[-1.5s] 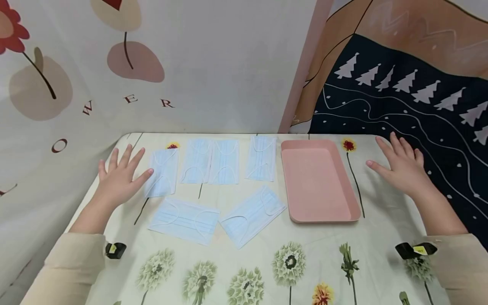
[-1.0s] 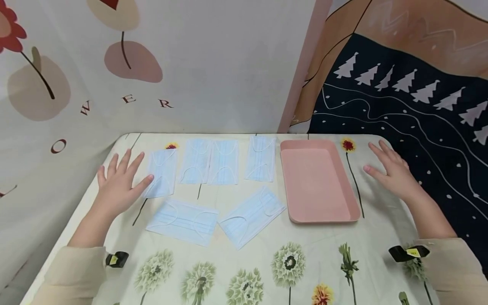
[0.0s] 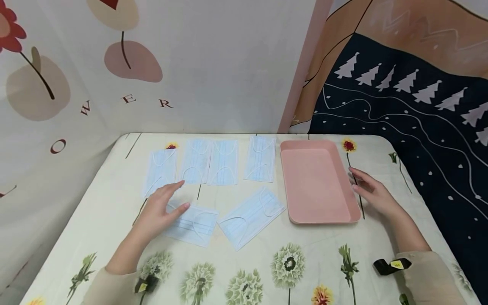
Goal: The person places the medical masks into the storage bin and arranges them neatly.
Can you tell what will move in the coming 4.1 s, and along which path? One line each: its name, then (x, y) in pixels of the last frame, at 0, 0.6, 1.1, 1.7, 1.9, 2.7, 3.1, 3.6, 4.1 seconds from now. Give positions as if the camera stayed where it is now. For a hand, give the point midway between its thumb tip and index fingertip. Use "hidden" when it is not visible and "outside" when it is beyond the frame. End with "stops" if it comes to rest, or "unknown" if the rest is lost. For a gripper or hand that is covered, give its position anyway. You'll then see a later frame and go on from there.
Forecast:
light blue medical mask: (252, 219) (252, 219) (252, 219) (252, 219) (253, 218) (253, 218) (254, 217) (257, 206) (271, 192)
left hand: (179, 193) (222, 202) (245, 204) (244, 205) (244, 205) (245, 205) (245, 203) (245, 192) (256, 178)

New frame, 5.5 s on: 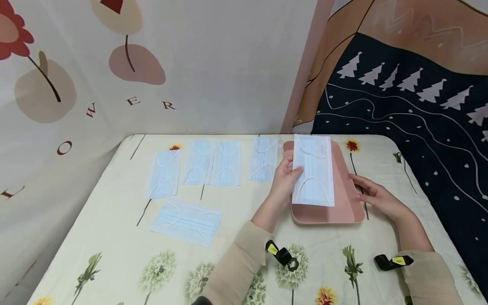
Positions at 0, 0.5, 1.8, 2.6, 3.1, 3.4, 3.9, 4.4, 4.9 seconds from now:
light blue medical mask: (313, 170) (319, 173) (318, 180) (317, 181) (317, 182) stops
left hand: (295, 161) (301, 165) (301, 173) (297, 170) (299, 174) (301, 179) stops

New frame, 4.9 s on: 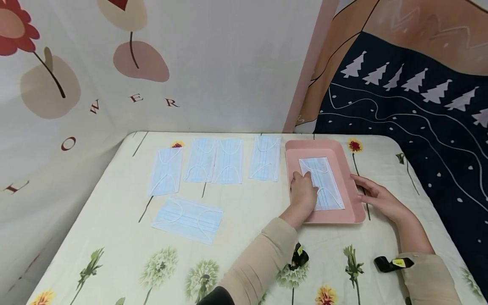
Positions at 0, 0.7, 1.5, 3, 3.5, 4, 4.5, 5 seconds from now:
left hand: (307, 179) (310, 169) (300, 164) (187, 208) (158, 212) (154, 213) (156, 214) (160, 216)

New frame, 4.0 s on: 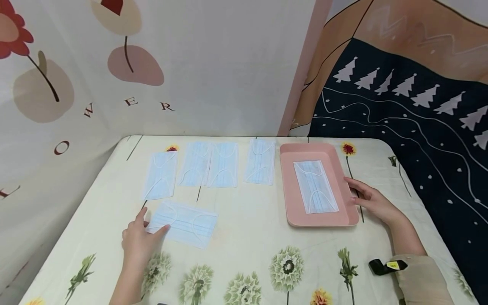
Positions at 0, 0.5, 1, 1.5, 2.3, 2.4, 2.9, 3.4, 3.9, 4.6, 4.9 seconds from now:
light blue medical mask: (182, 225) (182, 224) (182, 226) (177, 216) (190, 197) (193, 195) (212, 187) (236, 179) (262, 172) (301, 172) (314, 175)
left hand: (148, 217) (150, 218) (154, 220) (149, 206) (170, 183) (173, 180) (193, 170) (218, 159) (241, 152) (287, 148) (304, 152)

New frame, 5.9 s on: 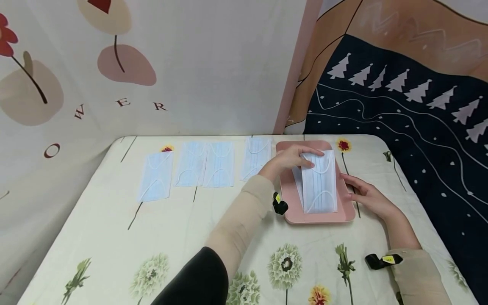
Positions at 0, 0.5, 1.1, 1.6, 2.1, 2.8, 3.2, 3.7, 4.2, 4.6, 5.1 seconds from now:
left hand: (312, 160) (304, 159) (300, 158) (300, 159) (298, 160) (299, 162) (300, 163) (303, 161) (308, 153) (307, 146) (300, 140)

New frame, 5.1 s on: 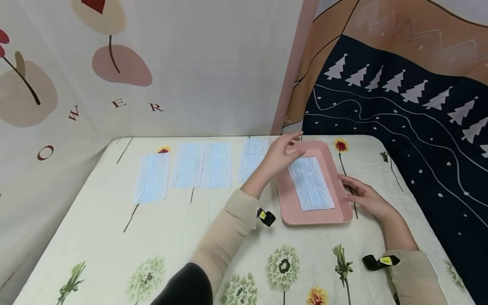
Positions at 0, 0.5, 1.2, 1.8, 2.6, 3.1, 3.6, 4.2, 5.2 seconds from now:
left hand: (297, 141) (281, 135) (251, 137) (243, 148) (243, 153) stops

